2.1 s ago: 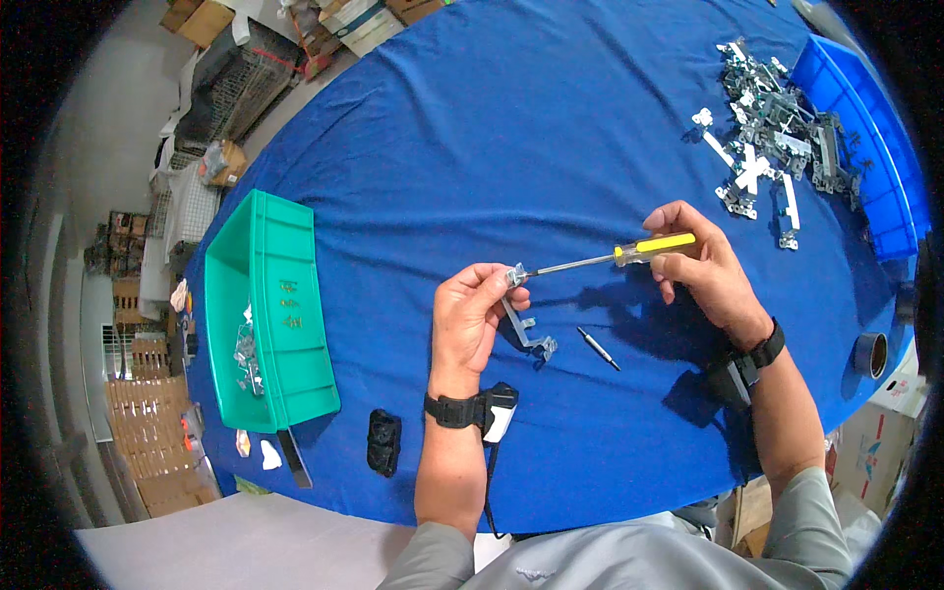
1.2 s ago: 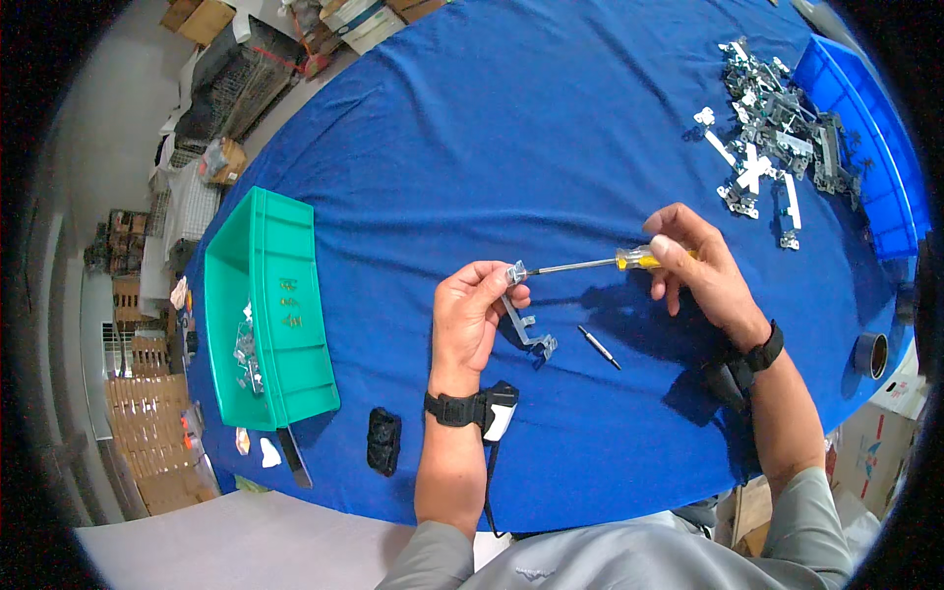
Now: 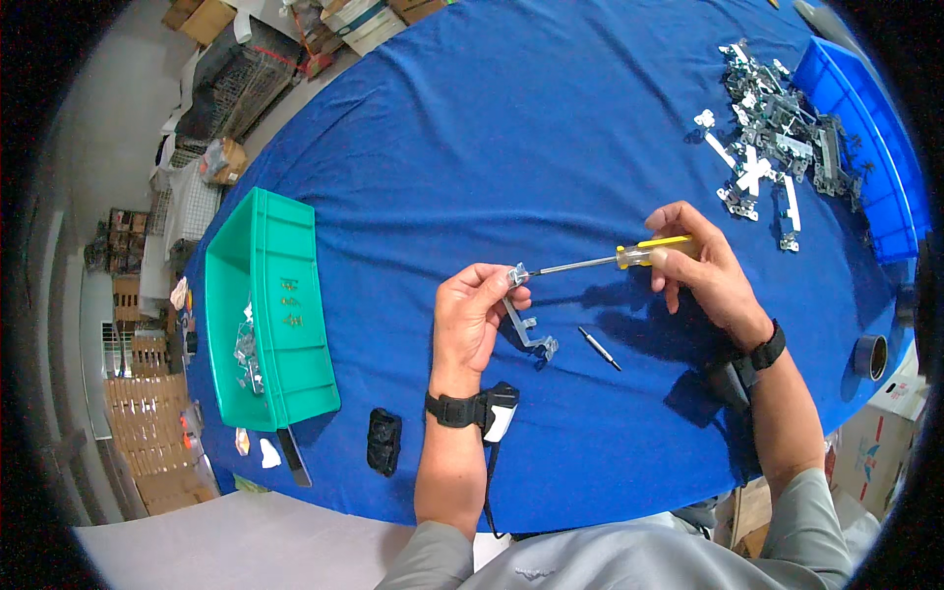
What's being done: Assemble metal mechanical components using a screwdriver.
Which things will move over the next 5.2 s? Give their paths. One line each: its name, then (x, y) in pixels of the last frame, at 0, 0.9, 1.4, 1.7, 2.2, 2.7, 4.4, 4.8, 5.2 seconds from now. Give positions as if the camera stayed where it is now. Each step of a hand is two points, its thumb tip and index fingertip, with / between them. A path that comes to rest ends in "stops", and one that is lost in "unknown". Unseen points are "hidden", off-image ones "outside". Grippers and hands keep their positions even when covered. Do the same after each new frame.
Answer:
right hand: (659, 232)/(650, 233) (659, 243)/(650, 231) (666, 238)/(654, 238) (662, 234)/(651, 235) (655, 255)/(650, 245) (652, 249)/(647, 250) (657, 247)/(651, 234) (659, 254)/(652, 243) (658, 240)/(651, 241)

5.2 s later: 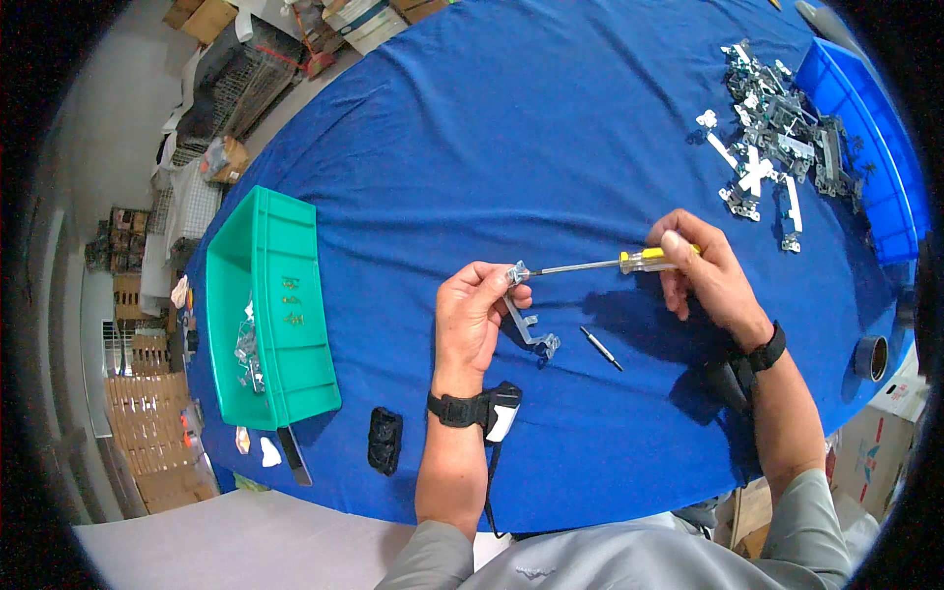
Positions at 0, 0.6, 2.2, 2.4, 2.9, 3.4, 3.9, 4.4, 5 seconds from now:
yellow-handled screwdriver: (628, 261) (629, 254) (628, 304) stops
metal hinge bracket: (518, 319) (521, 318) (532, 320) (533, 321) (542, 322) (581, 334) (596, 333) (583, 307) (596, 301)
left hand: (503, 269)/(511, 270) (505, 268)/(512, 271) (524, 270)/(540, 269) (520, 270)/(536, 266) (549, 288)/(548, 266) (586, 302)/(580, 265) (586, 292)/(586, 254) (585, 297)/(588, 268) (591, 299)/(584, 273)
right hand: (661, 240)/(654, 241) (660, 239)/(656, 233) (649, 270)/(657, 268) (648, 268)/(656, 266) (636, 282)/(646, 272) (604, 307)/(613, 292) (604, 314)/(603, 288) (609, 302)/(606, 285) (614, 299)/(610, 264)

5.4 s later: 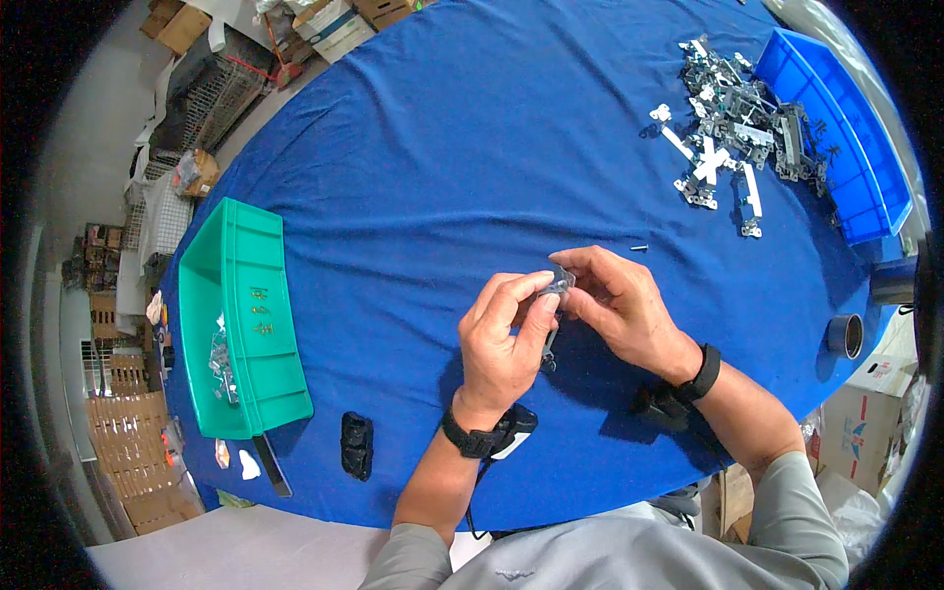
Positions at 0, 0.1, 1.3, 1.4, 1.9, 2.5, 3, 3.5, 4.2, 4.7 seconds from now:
metal hinge bracket: (555, 295) (554, 295) (483, 300) (482, 301) (477, 297) (468, 289) (457, 304) (451, 294) (443, 279) (480, 309)
thin metal pin tool: (550, 341) (550, 341) (550, 341) (550, 341) (550, 341) (550, 341) (550, 341) (550, 341) (550, 341) (560, 272)
left hand: (550, 295)/(549, 277) (548, 296)/(546, 278) (459, 269)/(474, 244) (458, 269)/(474, 245) (450, 268)/(463, 246) (439, 268)/(448, 243) (446, 275)/(443, 247) (436, 266)/(432, 243) (428, 256)/(422, 236) (491, 269)/(497, 246)
right hand: (567, 293)/(559, 261) (571, 289)/(563, 265) (645, 260)/(645, 250) (655, 255)/(657, 244) (655, 250)/(654, 240) (646, 235)/(640, 224) (572, 299)/(575, 292) (545, 270)/(552, 264) (582, 318)/(578, 317) (576, 291)/(580, 292)

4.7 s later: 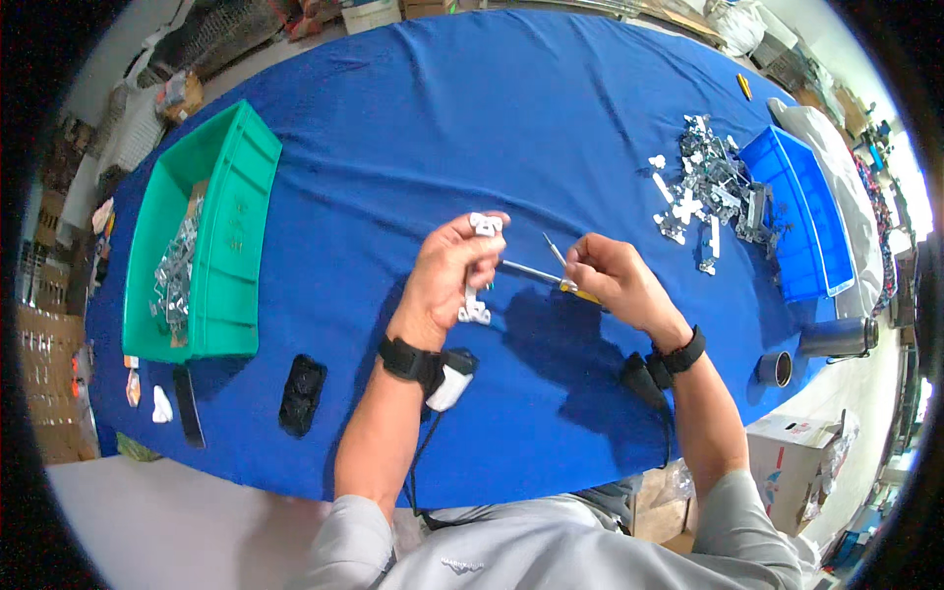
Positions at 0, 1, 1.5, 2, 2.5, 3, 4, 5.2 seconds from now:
metal hinge bracket: (475, 273) (499, 285) (458, 276) (484, 285) (474, 266) (478, 273) (497, 288) (503, 283)
thin metal pin tool: (559, 255) (542, 251) (535, 279) (561, 251) (544, 248) (547, 232) (572, 261) (553, 248)
left hand: (498, 238)/(505, 222) (516, 243)/(520, 236) (468, 248)/(484, 227) (494, 250)/(504, 233) (481, 239)/(485, 220) (479, 245)/(488, 229) (498, 252)/(508, 244) (503, 257)/(516, 248)
right hand: (568, 274)/(568, 278) (557, 255)/(552, 251) (554, 266)/(550, 278) (582, 243)/(570, 254) (567, 250)/(558, 256) (566, 230)/(558, 236) (575, 261)/(586, 260) (564, 255)/(567, 249)

